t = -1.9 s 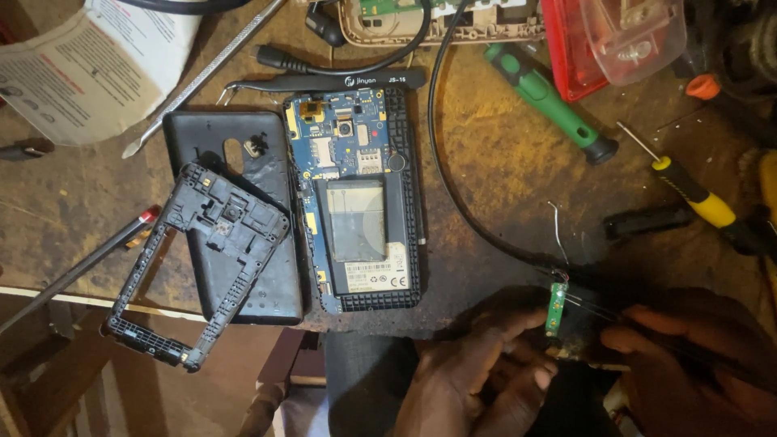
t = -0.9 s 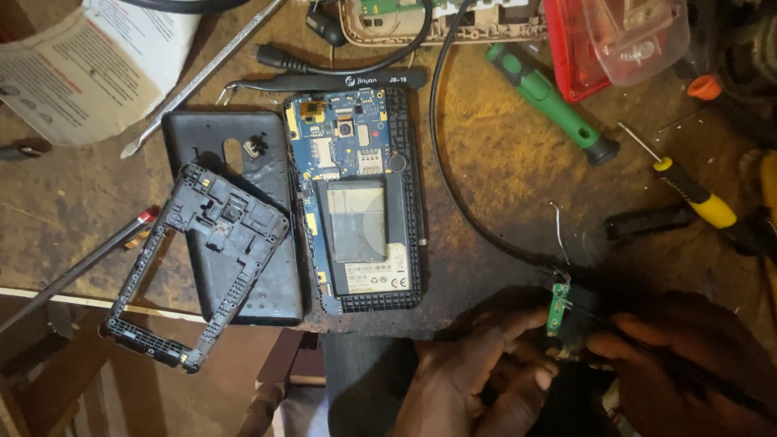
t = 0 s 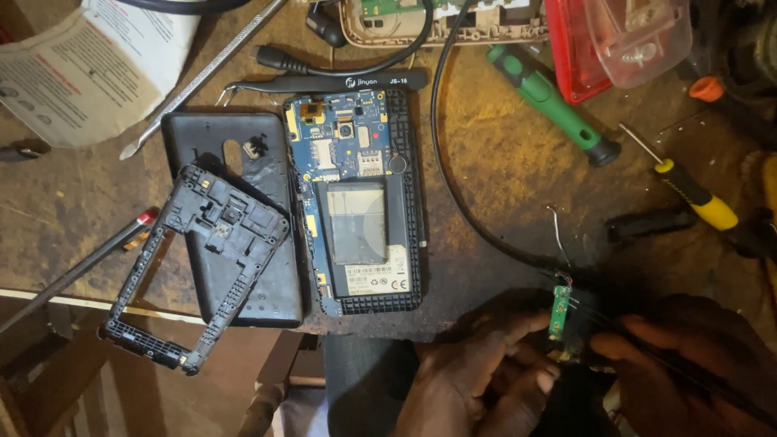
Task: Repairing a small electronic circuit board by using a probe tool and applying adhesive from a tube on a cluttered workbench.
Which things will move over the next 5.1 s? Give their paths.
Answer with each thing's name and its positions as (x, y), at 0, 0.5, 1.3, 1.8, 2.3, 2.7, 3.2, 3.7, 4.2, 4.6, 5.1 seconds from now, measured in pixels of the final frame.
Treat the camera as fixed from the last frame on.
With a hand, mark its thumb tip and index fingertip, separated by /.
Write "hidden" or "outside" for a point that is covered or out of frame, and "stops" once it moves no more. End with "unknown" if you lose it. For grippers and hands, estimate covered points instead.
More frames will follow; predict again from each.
straight black tweezers: (664, 354) (664, 355) (664, 355) (666, 356) (666, 356) (671, 357) (675, 354) (678, 349) (683, 349) (686, 341) (685, 339)
left hand: (547, 371)/(551, 316) (547, 371)/(554, 315) (548, 370)/(553, 313) (550, 366)/(556, 312) (548, 371)/(562, 311) (561, 373)/(559, 307) (552, 376)/(562, 313) (535, 371)/(559, 311) (550, 373)/(560, 314) (568, 377)/(565, 313) (562, 376)/(570, 312)
right hand: (600, 333)/(629, 326) (606, 342)/(636, 327) (606, 349)/(635, 329) (597, 342)/(638, 323) (600, 340)/(633, 330) (616, 336)/(640, 340) (612, 350)/(634, 327) (619, 335)/(625, 318) (614, 327)/(622, 312) (616, 312)/(625, 310) (611, 318)/(631, 313)

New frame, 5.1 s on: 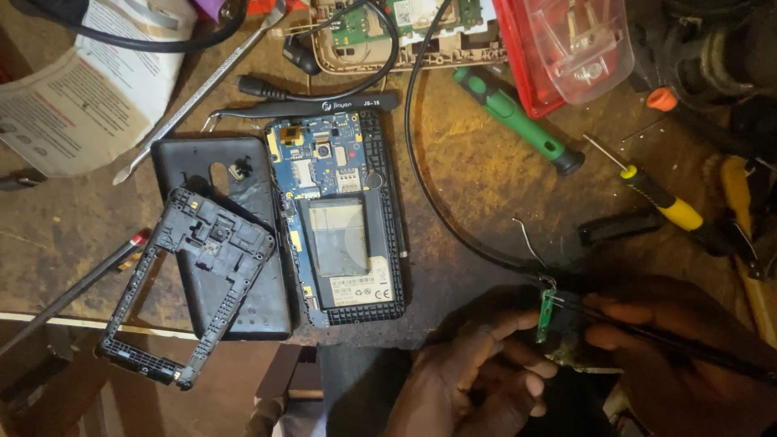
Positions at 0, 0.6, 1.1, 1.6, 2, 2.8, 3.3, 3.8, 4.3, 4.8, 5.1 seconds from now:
straight black tweezers: (659, 336) (661, 334) (650, 341) stops
left hand: (537, 376)/(546, 314) (540, 374)/(546, 318) (519, 368)/(516, 309) (522, 367)/(522, 316) (526, 372)/(522, 316) (529, 367)/(526, 318) (533, 374)/(532, 322) (530, 372)/(535, 320) (530, 366)/(541, 318) (532, 373)/(532, 327) (531, 371)/(537, 319)
right hand: (590, 319)/(608, 313) (603, 306)/(610, 310) (594, 318)/(605, 311) (591, 320)/(602, 309) (589, 327)/(604, 311) (599, 322)/(606, 310) (593, 326)/(608, 304) (593, 321)/(606, 306) (595, 322)/(605, 313) (585, 332)/(600, 312) (593, 325)/(603, 309)

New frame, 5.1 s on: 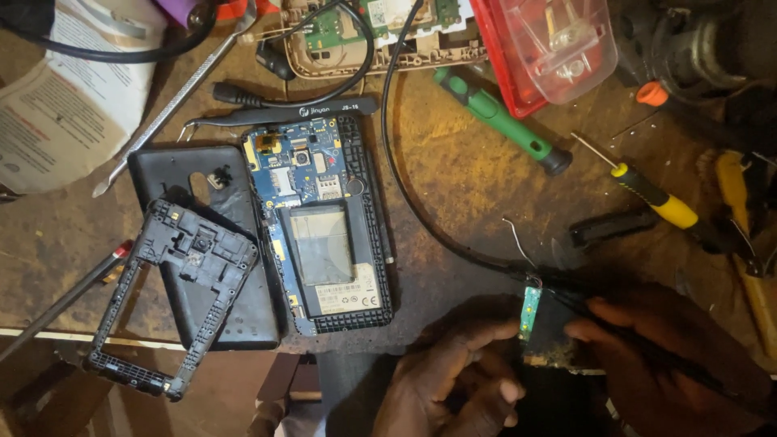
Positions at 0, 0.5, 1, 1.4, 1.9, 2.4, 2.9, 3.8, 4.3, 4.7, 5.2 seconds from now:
straight black tweezers: (642, 344) (642, 342) (642, 343) (642, 341) (644, 340) (643, 343) (643, 342) (657, 367) (636, 382) (630, 375) (638, 353)
left hand: (519, 378)/(528, 323) (519, 378)/(527, 326) (518, 376)/(528, 321) (520, 378)/(524, 326) (518, 379)/(525, 325) (517, 379)/(525, 326) (517, 376)/(524, 322) (506, 380)/(531, 347) (515, 369)/(526, 329) (524, 369)/(531, 322) (526, 354)/(511, 296)
right hand: (587, 326)/(597, 309) (598, 327)/(595, 314) (585, 321)/(597, 307) (590, 323)/(599, 314) (589, 330)/(605, 312) (589, 322)/(607, 312) (591, 328)/(606, 311) (622, 343)/(603, 329) (587, 397)/(607, 352) (638, 407)/(605, 336) (575, 345)/(594, 315)

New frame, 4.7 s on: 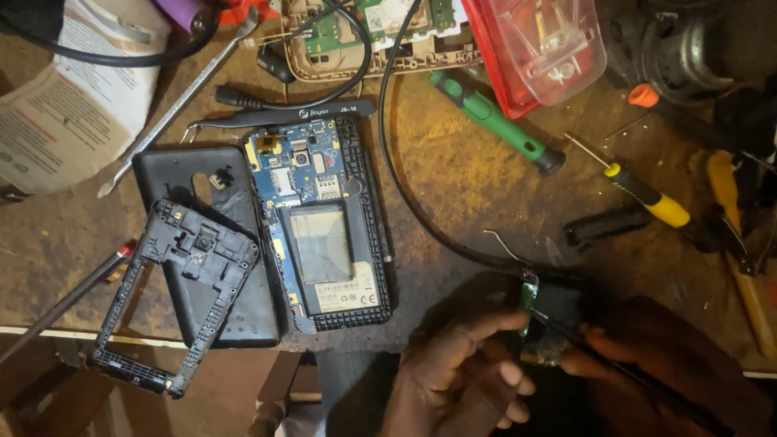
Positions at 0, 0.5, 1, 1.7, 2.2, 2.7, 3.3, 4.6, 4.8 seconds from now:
small green circuit board with wires: (527, 305) (525, 305) (526, 305) (542, 313) stops
straight black tweezers: (626, 373) (634, 351) (642, 342) (643, 350) (651, 342) (645, 341) (644, 340) (642, 352) (643, 352)
left hand: (521, 366)/(528, 320) (522, 351)/(509, 295) (523, 356)/(517, 309) (547, 368)/(541, 314) (542, 364)/(538, 308) (545, 368)/(535, 308) (540, 358)/(534, 308) stops
right hand: (635, 405)/(602, 335) (572, 343)/(590, 314) (608, 346)/(607, 314) (587, 338)/(612, 331) (613, 316)/(603, 314) (582, 310)/(597, 311) (575, 308)/(602, 310) (576, 321)/(606, 320) (575, 324)/(607, 321)

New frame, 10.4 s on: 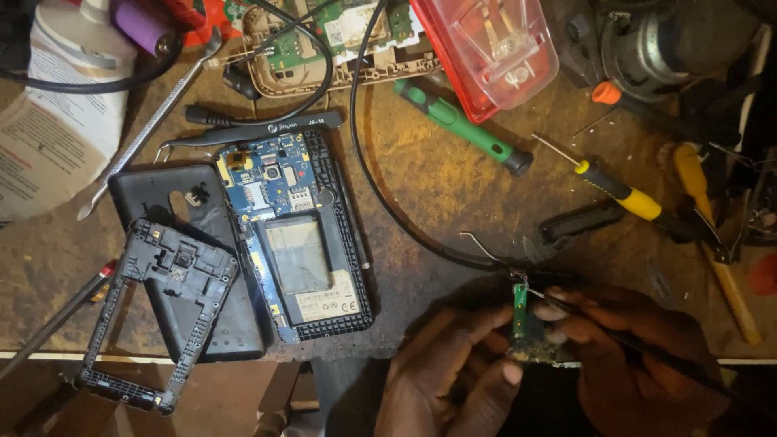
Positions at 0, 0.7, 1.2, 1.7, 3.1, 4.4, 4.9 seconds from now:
right hand: (574, 315)/(597, 314) (569, 324)/(585, 318) (558, 321)/(586, 312) (563, 320)/(587, 313) (562, 320)/(588, 316) (569, 318)/(595, 320) (573, 318)/(591, 317)

